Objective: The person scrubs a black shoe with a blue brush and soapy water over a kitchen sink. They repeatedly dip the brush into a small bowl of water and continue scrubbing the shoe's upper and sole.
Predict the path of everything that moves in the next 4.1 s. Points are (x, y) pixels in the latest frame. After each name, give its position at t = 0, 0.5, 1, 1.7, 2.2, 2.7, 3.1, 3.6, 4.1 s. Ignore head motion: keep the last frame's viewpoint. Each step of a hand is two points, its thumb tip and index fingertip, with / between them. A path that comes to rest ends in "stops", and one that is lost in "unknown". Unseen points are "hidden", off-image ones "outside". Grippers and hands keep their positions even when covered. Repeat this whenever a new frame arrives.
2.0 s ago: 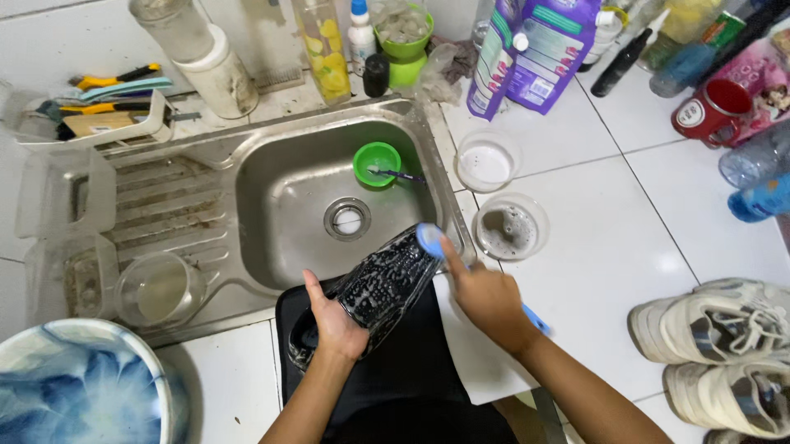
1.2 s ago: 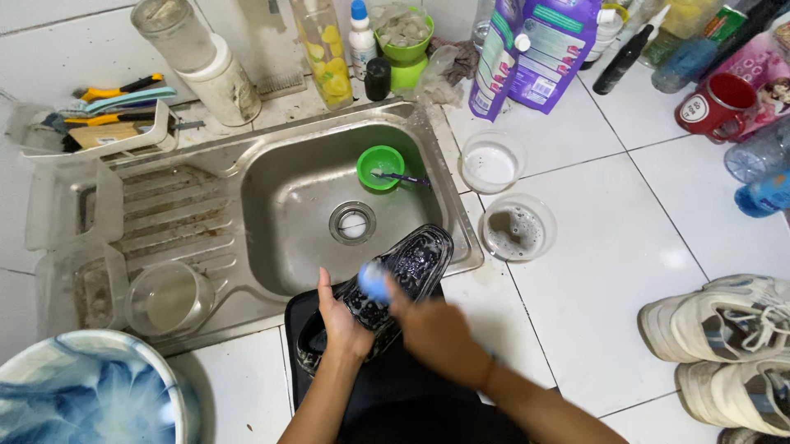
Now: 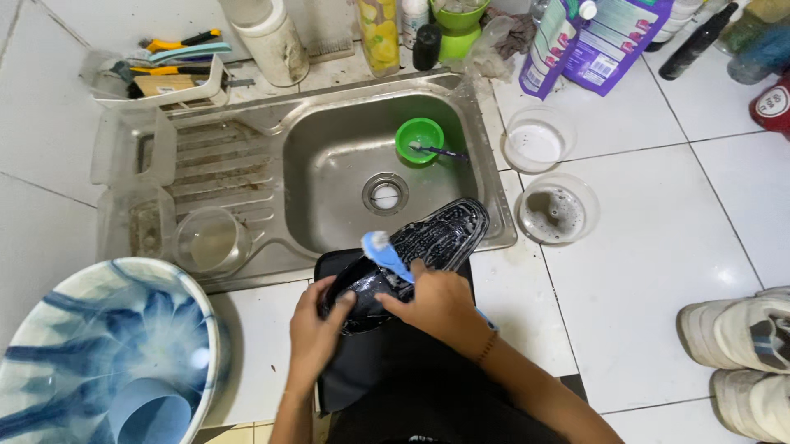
black loafer shoe: (405, 265) (415, 271) (389, 257) (409, 277) (403, 281) (400, 288) stops
blue scrub brush: (420, 277) (432, 252) (458, 285) (466, 255) (480, 257) (479, 247) (496, 213) (490, 157) (506, 198)
left hand: (348, 296)/(336, 279) (386, 321)/(377, 306) (322, 230)/(379, 195) (382, 225)/(414, 240) (364, 223)/(415, 232) (367, 230)/(413, 237) (373, 231)/(409, 235) (366, 237)/(403, 241) (369, 204)/(405, 216)
right hand: (380, 299)/(420, 282) (411, 255)/(422, 256) (427, 274)/(436, 278) (454, 277)/(420, 264) (451, 270)/(414, 252) (446, 274)/(408, 248) (476, 222)/(425, 216) (475, 155)/(468, 120) (462, 195)/(434, 160)

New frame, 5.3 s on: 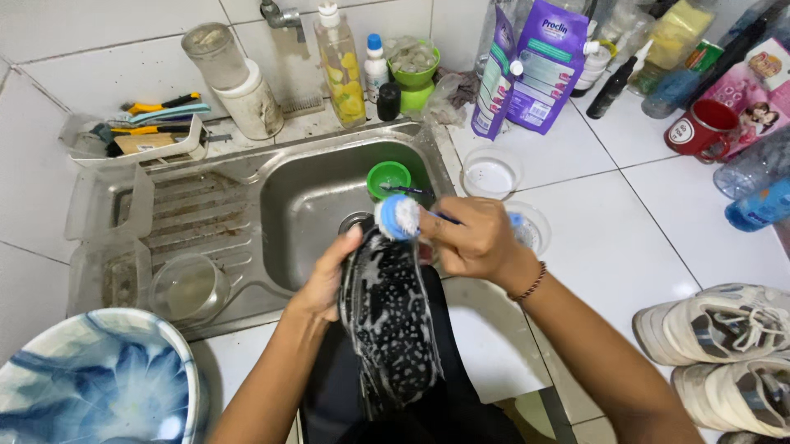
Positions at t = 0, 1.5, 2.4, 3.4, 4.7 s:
black loafer shoe: (385, 314) (327, 289) (359, 329) (351, 348) (363, 356)
blue scrub brush: (447, 221) (442, 332) (418, 345) (450, 337) (487, 327)
left hand: (360, 231)/(401, 232) (286, 282)/(298, 210) (337, 373)/(323, 322) (297, 380)/(311, 343) (290, 426)/(323, 377)
right hand: (436, 227)/(403, 221) (433, 329)/(424, 302) (396, 358)/(370, 314) (421, 329)/(416, 349) (448, 326)/(424, 324)

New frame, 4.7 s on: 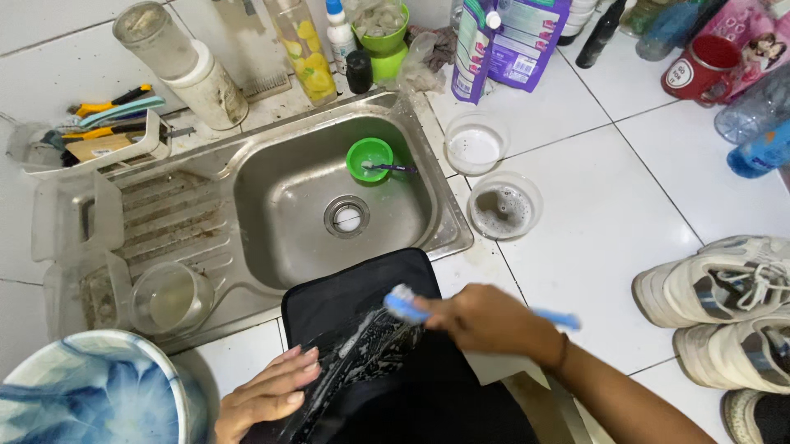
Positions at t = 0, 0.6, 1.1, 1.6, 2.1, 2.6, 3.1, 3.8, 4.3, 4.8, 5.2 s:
black loafer shoe: (343, 370) (329, 356) (330, 330) (338, 320) (352, 279) (347, 275) (371, 284) (359, 291) (356, 287) (354, 286) (358, 265)
blue scrub brush: (479, 313) (431, 343) (430, 342) (397, 355) (408, 267) (397, 258) (427, 228) (393, 213) (410, 218) (420, 231) (429, 177)
left hand: outside/(302, 398) (266, 394)/(282, 359) (308, 380)/(265, 353) (319, 373)/(279, 334) (291, 267)/(325, 230) (281, 215)/(326, 209) (319, 214)/(365, 210) (326, 230)/(355, 228) (311, 251)/(325, 236) (304, 253)/(320, 238) (299, 204)/(330, 205)
right hand: (438, 317)/(413, 316) (405, 344)/(392, 343) (412, 336)/(406, 301) (376, 361)/(361, 312) (389, 266)/(364, 248) (356, 252)/(341, 216) (383, 267)/(364, 242) (378, 263)/(341, 238) (391, 240)/(369, 220) (398, 244)/(381, 225) (363, 211)/(326, 187)

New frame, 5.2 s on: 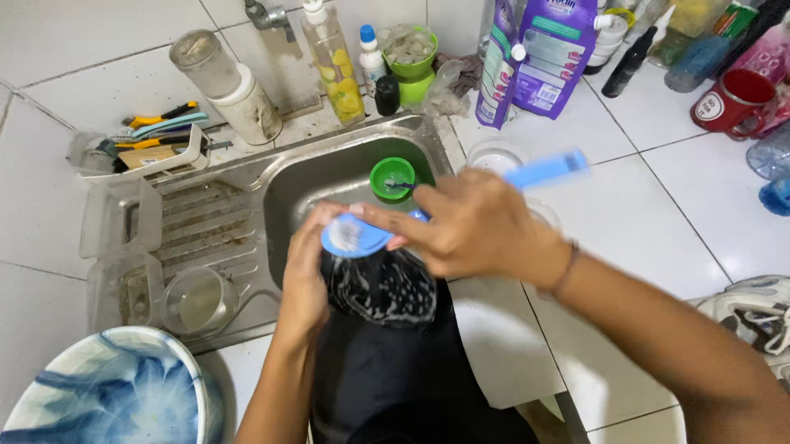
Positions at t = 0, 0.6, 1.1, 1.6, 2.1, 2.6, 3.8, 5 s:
black loafer shoe: (378, 281) (372, 263) (388, 259) (345, 286) (343, 316) (340, 312) (409, 257) (352, 269)
blue scrub brush: (451, 203) (429, 251) (409, 299) (424, 322) (459, 317) (406, 363) (478, 208) (419, 328)
left hand: (327, 220)/(355, 223) (341, 198)/(356, 177) (326, 201)/(330, 200) (295, 269)/(257, 269) (297, 333)/(255, 329) (279, 325)/(242, 333) (354, 338)/(356, 321) (296, 272)/(322, 245)
right hand: (386, 231)/(354, 207) (373, 237)/(371, 191) (396, 297)/(379, 266) (408, 323)/(387, 306) (452, 312)/(438, 273) (384, 376)/(369, 332) (437, 241)/(444, 165) (411, 336)/(377, 295)

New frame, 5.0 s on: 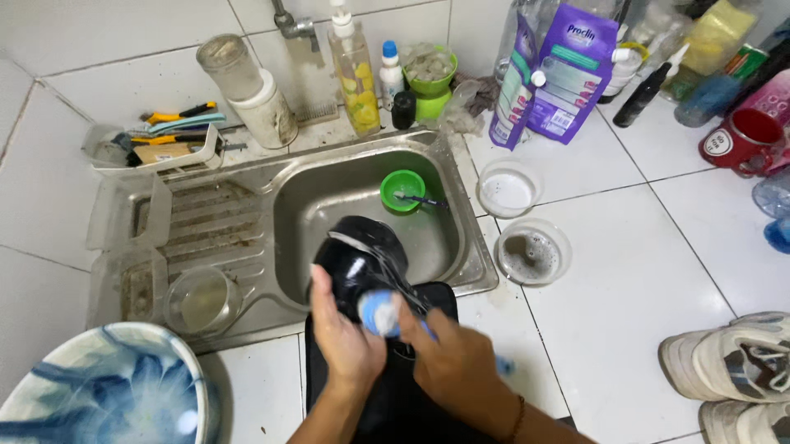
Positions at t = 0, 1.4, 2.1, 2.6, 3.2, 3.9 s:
black loafer shoe: (370, 274) (382, 301) (429, 325) (433, 349) (419, 336) (386, 337)
blue scrub brush: (434, 338) (574, 182) (442, 203) (458, 198) (474, 212) (493, 195)
left hand: (315, 273)/(341, 248) (331, 246)/(389, 251) (364, 240)/(430, 271) (356, 250)/(437, 320) (376, 247)/(428, 297) (382, 353)/(393, 330)
right hand: (425, 346)/(395, 302) (529, 182)/(538, 190) (394, 238)/(430, 252) (400, 246)/(446, 251) (415, 293)/(447, 294) (423, 243)/(466, 235)

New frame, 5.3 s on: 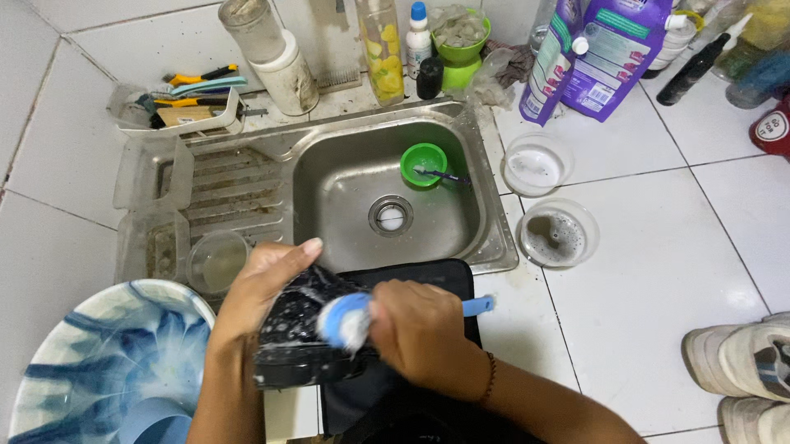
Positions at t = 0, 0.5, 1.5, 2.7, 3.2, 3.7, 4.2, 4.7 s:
black loafer shoe: (309, 331) (298, 345) (293, 367) (378, 308) (380, 310) (383, 312) (378, 319) (384, 311)
blue scrub brush: (405, 314) (401, 351) (380, 379) (502, 354) (498, 342) (492, 321) (441, 270) (442, 269)
left hand: (319, 246)/(288, 285) (281, 262)/(277, 306) (262, 326)/(239, 341) (426, 393)/(396, 411) (424, 347)/(400, 331) (402, 303)/(414, 302) (353, 312)/(380, 324) (366, 297)/(395, 298)
right hand: (373, 311)/(387, 318) (367, 353)/(351, 303) (356, 382)/(344, 332) (477, 340)/(466, 299) (471, 337)/(464, 311) (469, 315)/(459, 291) (406, 282)/(410, 285) (421, 293)/(400, 288)

